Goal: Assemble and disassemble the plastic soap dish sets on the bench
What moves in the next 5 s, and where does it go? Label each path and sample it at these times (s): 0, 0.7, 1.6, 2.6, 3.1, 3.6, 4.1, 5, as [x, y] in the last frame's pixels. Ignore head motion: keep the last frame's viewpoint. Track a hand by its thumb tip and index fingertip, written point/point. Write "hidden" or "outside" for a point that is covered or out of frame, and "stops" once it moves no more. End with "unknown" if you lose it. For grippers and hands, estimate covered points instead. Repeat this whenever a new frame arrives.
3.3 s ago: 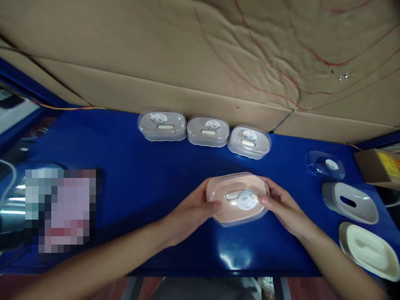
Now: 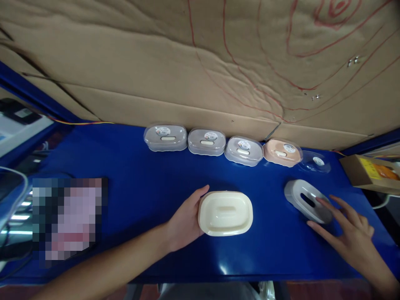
clear soap dish lid: [314, 162] [314, 162] [314, 162] [314, 162] [316, 175] [273, 195] [230, 217] [236, 218]
grey slotted soap tray: [308, 201] [231, 211] [226, 203] [223, 199] [225, 205] [228, 210] [224, 215] [233, 212]
cream soap dish base: [226, 213] [225, 209] [225, 200] [223, 197] [225, 202] [228, 207] [226, 213] [233, 210]
left hand: [211, 186]/[230, 195] [210, 182]/[229, 194] [217, 200]/[222, 192] [214, 192]/[218, 190] [215, 195]/[222, 192] [211, 183]/[229, 195] [217, 192]/[236, 201] [222, 236]/[233, 199]
right hand: [313, 221]/[318, 199] [247, 229]/[248, 196] [240, 222]/[243, 183] [312, 168]/[306, 159] [303, 178]/[317, 169] [269, 216]/[274, 178] [233, 242]/[224, 207] [257, 223]/[257, 178]

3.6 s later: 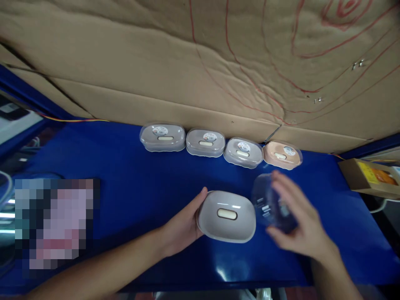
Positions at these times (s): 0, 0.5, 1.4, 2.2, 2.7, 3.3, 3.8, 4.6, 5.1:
clear soap dish lid: [162, 134] [162, 134] [162, 134] [162, 134] [162, 134] [162, 134] [162, 134] [162, 153] [226, 211]
grey slotted soap tray: [162, 142] [162, 142] [162, 142] [162, 142] [162, 142] [162, 142] [162, 142] [163, 161] [226, 218]
cream soap dish base: [165, 138] [165, 138] [165, 138] [165, 138] [165, 138] [165, 138] [165, 138] [159, 160] hidden
clear soap dish lid: [274, 203] [230, 225] [235, 230] [237, 215] [233, 206] [335, 177] [318, 163] [321, 162] [321, 162]
grey slotted soap tray: [227, 217] [223, 223] [232, 221] [235, 212] [232, 210] [332, 181] [315, 167] [318, 166] [318, 166]
cream soap dish base: [227, 214] [226, 221] [232, 219] [236, 208] [229, 204] [331, 179] [313, 166] [316, 165] [316, 165]
left hand: [209, 188]/[227, 200] [215, 197]/[234, 206] [219, 246]/[232, 204] [228, 230]/[225, 199] [226, 221]/[224, 193] [227, 216]/[229, 201] [209, 198]/[218, 189] [164, 172]/[158, 142] [221, 231]/[234, 187]
right hand: [269, 222]/[275, 183] [231, 248]/[222, 212] [256, 231]/[257, 183] [259, 202]/[248, 185] [243, 224]/[244, 186] [331, 188]/[348, 172] [319, 171]/[325, 156] [272, 199]/[272, 176] [226, 233]/[224, 195]

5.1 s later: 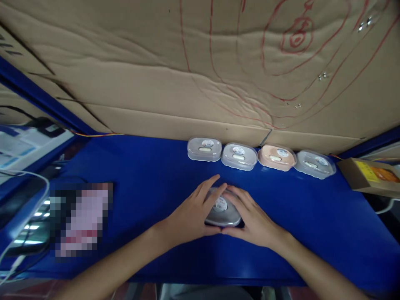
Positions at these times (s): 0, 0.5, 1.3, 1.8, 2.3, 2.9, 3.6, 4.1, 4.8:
clear soap dish lid: [222, 208] [221, 204] [231, 200] [234, 182] [234, 178] stops
grey slotted soap tray: [222, 214] [221, 210] [223, 207] [231, 233] [226, 217] [232, 211] [228, 207] [237, 204] [228, 214]
cream soap dish base: hidden hidden [223, 206] [231, 230] [227, 215] [221, 261] [216, 262] [185, 224] [224, 210]
left hand: [219, 229]/[227, 185] [213, 229]/[219, 183] [217, 236]/[214, 181] [221, 270]/[227, 201] [222, 253]/[219, 187] outside/[207, 222] outside/[201, 223] [158, 221]/[165, 212] [204, 196]/[215, 192]
right hand: [223, 230]/[220, 194] [228, 229]/[225, 196] [240, 233]/[241, 188] [237, 198]/[237, 176] [232, 262]/[226, 205] [237, 236]/[230, 204] [232, 229]/[224, 200] [241, 222]/[237, 198] [233, 234]/[231, 208]

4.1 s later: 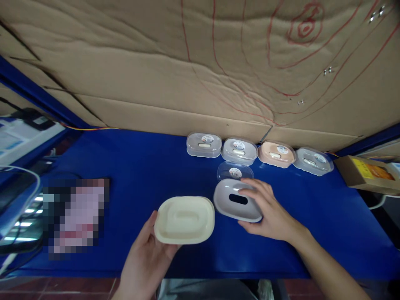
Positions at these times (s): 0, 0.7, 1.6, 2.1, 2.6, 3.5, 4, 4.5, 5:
clear soap dish lid: [235, 172] [235, 172] [236, 180] [251, 178] [224, 203] [223, 196] [221, 196] [219, 193] [220, 189]
grey slotted soap tray: [238, 201] [230, 211] [198, 178] [209, 186] [222, 208] [223, 206] [223, 207] [222, 204] [221, 197]
cream soap dish base: [184, 220] [225, 207] [198, 176] [209, 185] [218, 202] [217, 201] [217, 201] [217, 198] [221, 195]
left hand: [157, 217]/[164, 208] [204, 192]/[215, 188] [178, 166]/[186, 165] [192, 172]/[201, 172] [204, 181]/[219, 187] [207, 185]/[216, 189] [205, 189]/[215, 186] [205, 185]/[211, 184] [215, 212]/[212, 174]
right hand: [241, 218]/[238, 195] [233, 230]/[232, 204] [242, 198]/[243, 182] [256, 195]/[261, 176] [237, 230]/[236, 208] [241, 219]/[242, 184] [235, 222]/[241, 186] [242, 204]/[235, 183] [239, 193]/[231, 186]

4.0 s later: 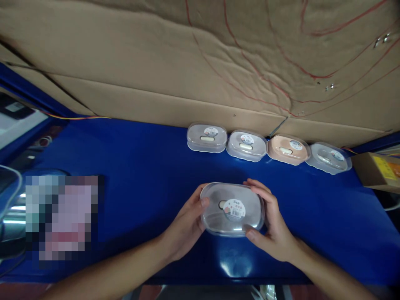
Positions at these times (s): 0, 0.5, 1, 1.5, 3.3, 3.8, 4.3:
clear soap dish lid: [232, 208] [228, 203] [227, 195] [168, 169] stops
grey slotted soap tray: [229, 211] [228, 207] [227, 198] [168, 173] stops
cream soap dish base: [223, 205] [222, 201] [226, 196] [173, 171] stops
clear soap dish lid: [207, 135] [207, 135] [207, 135] [207, 135] [212, 140] [235, 176] [247, 208]
grey slotted soap tray: [207, 142] [207, 142] [207, 142] [207, 142] [213, 148] [238, 186] [219, 224]
cream soap dish base: [207, 139] [207, 139] [207, 139] [207, 139] [208, 145] [227, 178] [217, 219]
left hand: [210, 195]/[220, 188] [210, 190]/[216, 185] [219, 215]/[216, 173] [164, 186]/[156, 152] [204, 158]/[213, 127] [216, 194]/[237, 153] [203, 242]/[205, 195]
right hand: [244, 229]/[251, 189] [252, 211]/[242, 183] [248, 196]/[236, 186] [249, 200]/[240, 185] [243, 208]/[238, 191] [250, 229]/[271, 179] [255, 241]/[251, 192]

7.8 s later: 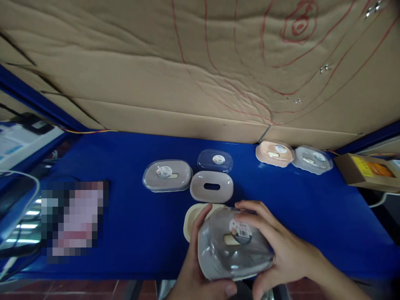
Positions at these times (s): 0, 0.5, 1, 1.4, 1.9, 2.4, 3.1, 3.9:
clear soap dish lid: [239, 242] [250, 170] stops
grey slotted soap tray: [233, 247] [241, 261] [240, 247] [258, 200] [251, 191] stops
cream soap dish base: [232, 240] [241, 257] [240, 243] [250, 270] [253, 268] [257, 233] stops
clear soap dish lid: [276, 151] [276, 151] [276, 151] [276, 151] [276, 151] [276, 151] [273, 154] [243, 214]
peach soap dish: [274, 156] [274, 156] [274, 156] [274, 156] [274, 156] [274, 156] [271, 158] [232, 216]
left hand: [225, 293]/[205, 208] outside/[221, 225] [233, 295]/[215, 214] [240, 293]/[234, 237] [244, 285]/[233, 231] outside [230, 229]/[231, 211] [234, 264]/[223, 188]
right hand: outside/[236, 218] [251, 182]/[249, 164] outside/[236, 228] [258, 219]/[253, 197] outside/[251, 252] [261, 260]/[254, 234] [269, 167]/[274, 147] [253, 272]/[247, 197]

